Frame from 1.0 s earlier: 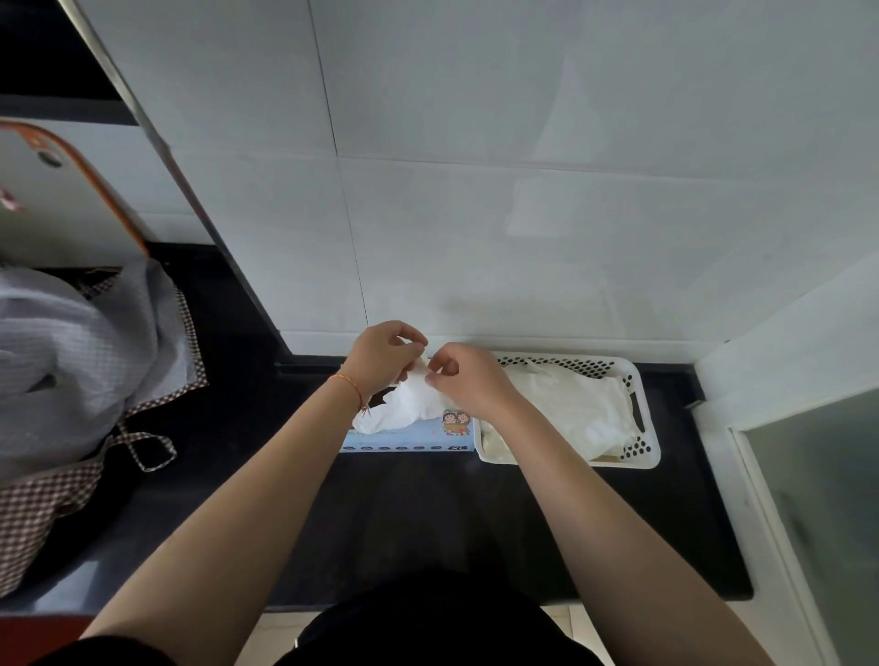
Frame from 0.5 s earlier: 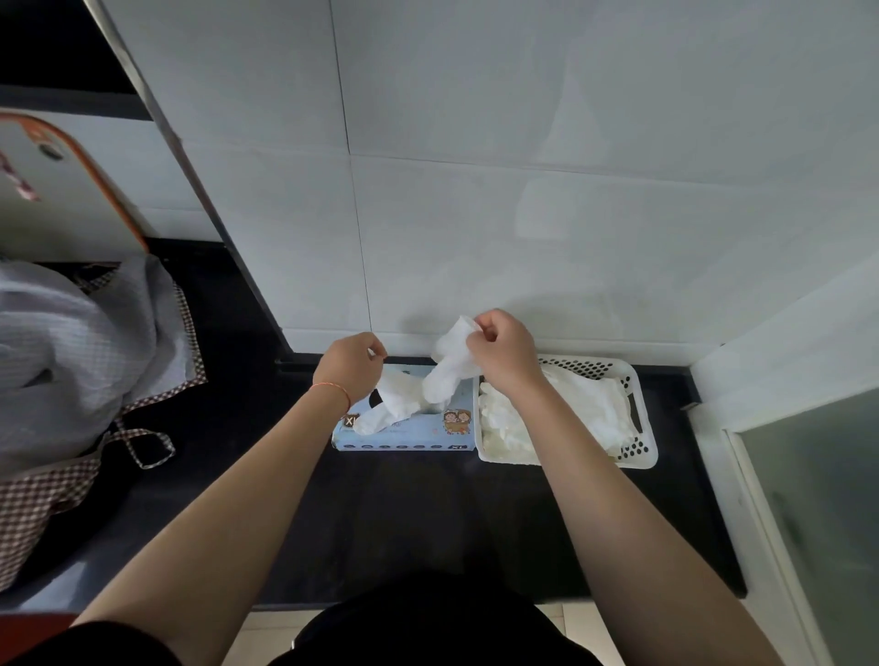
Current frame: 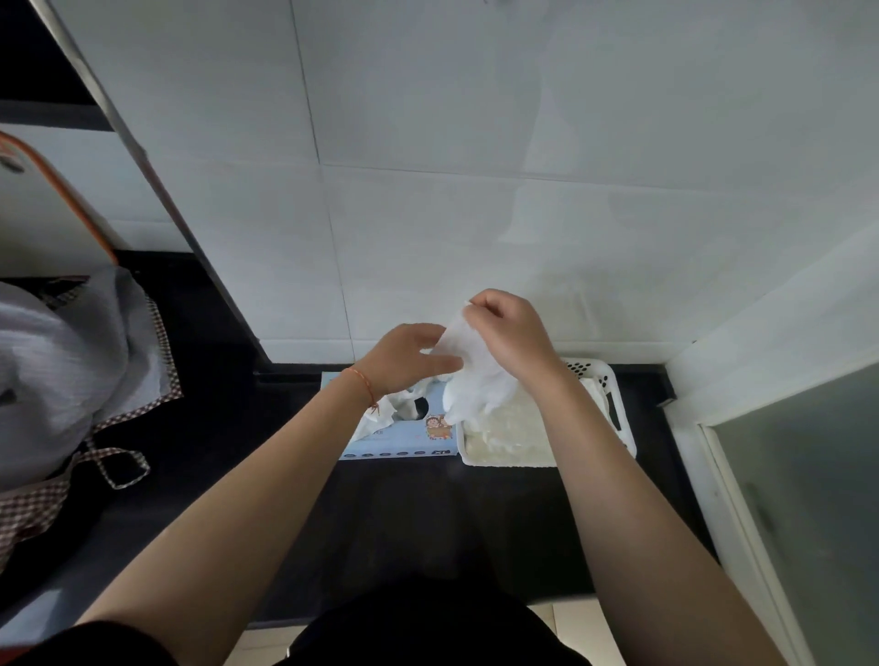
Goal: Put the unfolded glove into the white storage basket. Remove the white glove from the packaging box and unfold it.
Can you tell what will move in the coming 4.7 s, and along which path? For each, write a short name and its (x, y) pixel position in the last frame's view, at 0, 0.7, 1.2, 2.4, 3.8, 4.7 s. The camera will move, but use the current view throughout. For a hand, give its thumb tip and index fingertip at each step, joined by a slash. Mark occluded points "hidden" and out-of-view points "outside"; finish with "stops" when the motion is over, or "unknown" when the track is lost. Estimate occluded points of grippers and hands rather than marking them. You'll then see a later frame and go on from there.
white disposable glove: (475, 376) (535, 384) (572, 409) (538, 415) (538, 415) hidden
white disposable glove: (389, 409) (389, 409) (389, 409) (408, 393) (461, 375) (565, 413)
left hand: (462, 362)/(454, 357) (500, 344)/(492, 354) (553, 419)/(536, 382) (414, 407)/(393, 401) (440, 377)/(420, 396) (569, 410)/(561, 376)
right hand: (471, 308)/(474, 326) (590, 351)/(581, 363) (594, 388)/(590, 377) (478, 389)/(473, 398) (514, 313)/(509, 327) (604, 385)/(600, 377)

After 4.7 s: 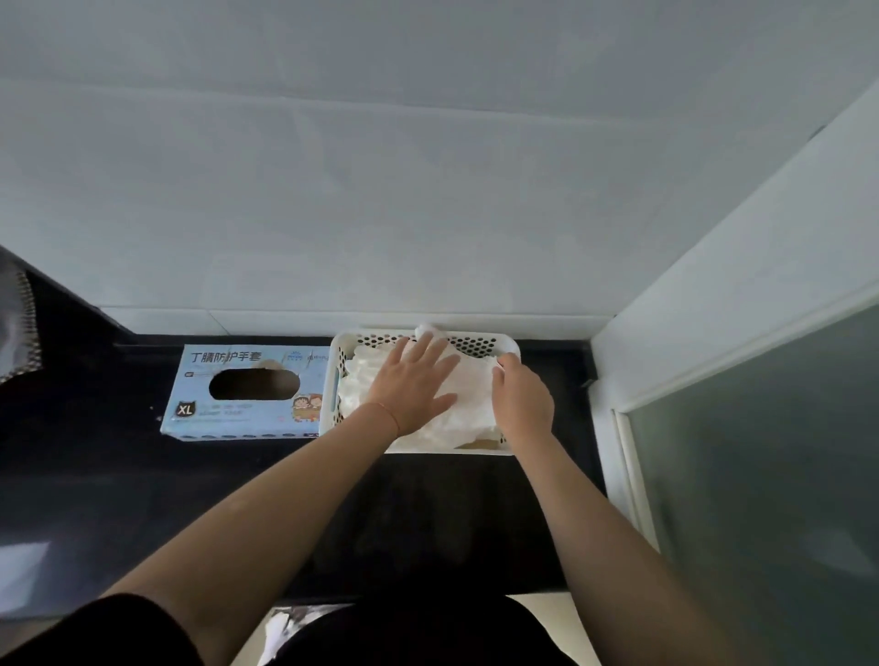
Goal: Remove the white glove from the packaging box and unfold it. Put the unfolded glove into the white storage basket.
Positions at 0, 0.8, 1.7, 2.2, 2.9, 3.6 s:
white disposable glove: (453, 394) (437, 397) (427, 392) stops
light blue glove box: (250, 391) (250, 391) (239, 434) (233, 435) (203, 390) (214, 400)
left hand: (455, 391)/(454, 352) (422, 428)/(430, 367) (223, 429)/(211, 423) (172, 392)/(203, 422) (141, 430)/(176, 362) (141, 414)/(155, 419)
right hand: (499, 363)/(501, 354) (500, 393)/(495, 360) (259, 432)/(294, 453) (268, 394)/(277, 430) (260, 427)/(262, 375) (197, 435)/(211, 428)

